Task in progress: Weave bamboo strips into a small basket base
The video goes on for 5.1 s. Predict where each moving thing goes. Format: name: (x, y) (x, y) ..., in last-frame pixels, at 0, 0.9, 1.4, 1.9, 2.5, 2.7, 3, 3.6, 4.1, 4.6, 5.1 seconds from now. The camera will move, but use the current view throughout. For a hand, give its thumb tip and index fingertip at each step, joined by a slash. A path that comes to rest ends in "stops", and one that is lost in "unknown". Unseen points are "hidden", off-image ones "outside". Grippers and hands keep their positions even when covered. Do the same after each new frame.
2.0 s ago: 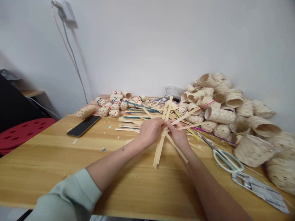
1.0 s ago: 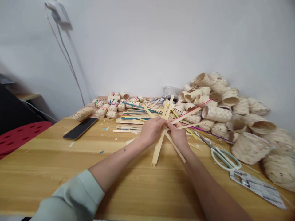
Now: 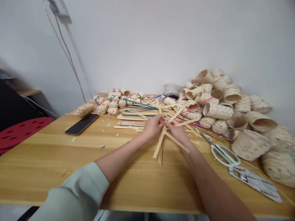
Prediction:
star-shaped woven bamboo base: (164, 129) (159, 136) (158, 137) (158, 137) (164, 126) (162, 128) (161, 130) (161, 133) (159, 136) stops
left hand: (162, 126)/(165, 122) (158, 132)/(160, 127) (157, 132)/(160, 128) unknown
right hand: (164, 122)/(164, 122) (157, 132)/(158, 129) (156, 132)/(156, 129) (156, 132)/(158, 128) (166, 122)/(166, 118) (165, 124)/(163, 118) (162, 126)/(163, 123) (160, 129)/(159, 125) (159, 131)/(159, 129) (158, 130)/(158, 129) (157, 132)/(157, 129)

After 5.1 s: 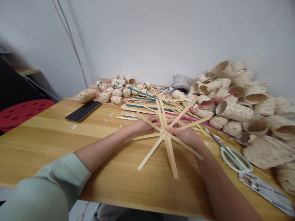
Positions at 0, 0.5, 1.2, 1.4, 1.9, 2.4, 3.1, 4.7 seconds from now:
star-shaped woven bamboo base: (165, 133) (163, 132) (167, 116) (162, 118) (158, 123) (160, 129) (160, 129) (160, 133)
short bamboo strip: hidden hidden hidden (187, 129) (211, 93) (185, 96) (175, 83) hidden
left hand: (161, 126)/(159, 129) (159, 126)/(163, 124) (152, 118)/(158, 116) (154, 117)/(161, 117) (159, 123)/(165, 123) (160, 128)/(169, 129) (159, 129)/(168, 130) (157, 131)/(170, 134)
right hand: (166, 128)/(164, 124) (179, 134)/(175, 131) (183, 121)/(187, 129) (179, 123)/(184, 132) (208, 106)/(207, 113) (187, 100)/(188, 105) (183, 95)/(178, 91) (164, 119)/(163, 119)

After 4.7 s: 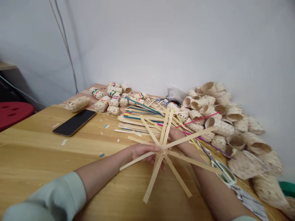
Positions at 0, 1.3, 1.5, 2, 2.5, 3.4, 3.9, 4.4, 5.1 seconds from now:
star-shaped woven bamboo base: (162, 151) (160, 140) (161, 142) (161, 143) (162, 142) (159, 138) (157, 135) (161, 139) (162, 141)
long bamboo strip: hidden (201, 130) (191, 134) (189, 134) (190, 135) (182, 132) (182, 135) stops
left hand: (160, 150)/(171, 152) (160, 138)/(162, 142) (163, 142)/(163, 144) (164, 145)/(165, 144) (163, 141)/(162, 139) unknown
right hand: (163, 134)/(162, 134) (197, 124)/(194, 118) (185, 128)/(182, 127) (183, 128)/(181, 124) (184, 127)/(183, 124) (180, 133)/(179, 129) (180, 134)/(179, 129) (181, 134)/(178, 128) (180, 134)/(178, 127)

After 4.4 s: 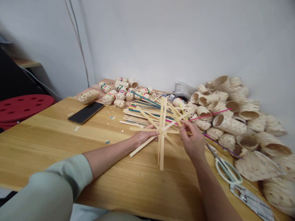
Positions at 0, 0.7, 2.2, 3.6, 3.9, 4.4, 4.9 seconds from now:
star-shaped woven bamboo base: (162, 132) (163, 133) (165, 135) (164, 137) (164, 138) (164, 138) (161, 140)
long bamboo strip: (183, 130) (183, 130) (186, 127) (185, 159) (184, 159) (180, 157) (183, 139)
left hand: (163, 134)/(164, 127) (163, 135)/(163, 130) (165, 134)/(167, 132) (164, 130)/(163, 136) (164, 132)/(164, 137) (164, 131)/(165, 137) (164, 132)/(163, 137)
right hand: (182, 127)/(180, 122) (182, 127)/(180, 121) (182, 119)/(179, 113) (170, 123)/(173, 127) (170, 123)/(172, 126) (171, 123)/(172, 122) (169, 123)/(168, 125)

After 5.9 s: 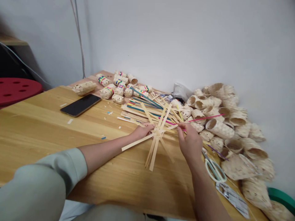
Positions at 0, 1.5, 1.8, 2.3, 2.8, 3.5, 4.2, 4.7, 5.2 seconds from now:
star-shaped woven bamboo base: (158, 133) (161, 135) (161, 136) (164, 136) (160, 132) (157, 119) (165, 131) (163, 135) (163, 134)
long bamboo strip: (181, 135) (177, 140) (181, 138) (192, 139) (185, 133) (186, 118) (188, 134) (188, 134) (191, 136)
left hand: (159, 126)/(157, 130) (160, 134)/(161, 133) (159, 136)/(162, 134) (162, 136)/(164, 131) (159, 129)/(159, 125) (152, 119)/(151, 111) (154, 126)/(158, 120) (157, 124)/(159, 121) (157, 126)/(160, 121)
right hand: (179, 128)/(178, 125) (165, 133)/(164, 129) (167, 133)/(166, 129) (166, 130)/(163, 127) (175, 125)/(175, 126) (178, 130)/(173, 132) (169, 129)/(167, 135) (167, 131)/(164, 136) (167, 128)/(162, 133)

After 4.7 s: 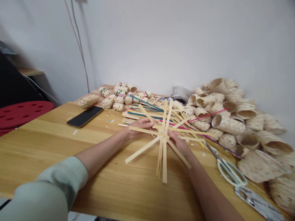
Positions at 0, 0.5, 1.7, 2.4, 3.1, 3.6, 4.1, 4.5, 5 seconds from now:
long bamboo strip: (189, 131) (193, 133) (195, 139) (198, 141) (198, 144) (199, 142) (198, 140) (198, 137) (192, 133)
left hand: (155, 125)/(157, 123) (155, 127)/(159, 122) (158, 123)/(155, 120) (159, 123)/(155, 122) (158, 123)/(153, 123) (157, 124)/(156, 122) (155, 129)/(158, 127) (156, 131)/(158, 130) (150, 132)/(151, 133)
right hand: (167, 131)/(166, 137) (166, 128)/(163, 135) (165, 129)/(161, 130) (167, 128)/(162, 129) (165, 130)/(162, 130) (165, 129)/(162, 131) (163, 130)/(160, 134) (164, 129)/(160, 137) (163, 130)/(160, 137)

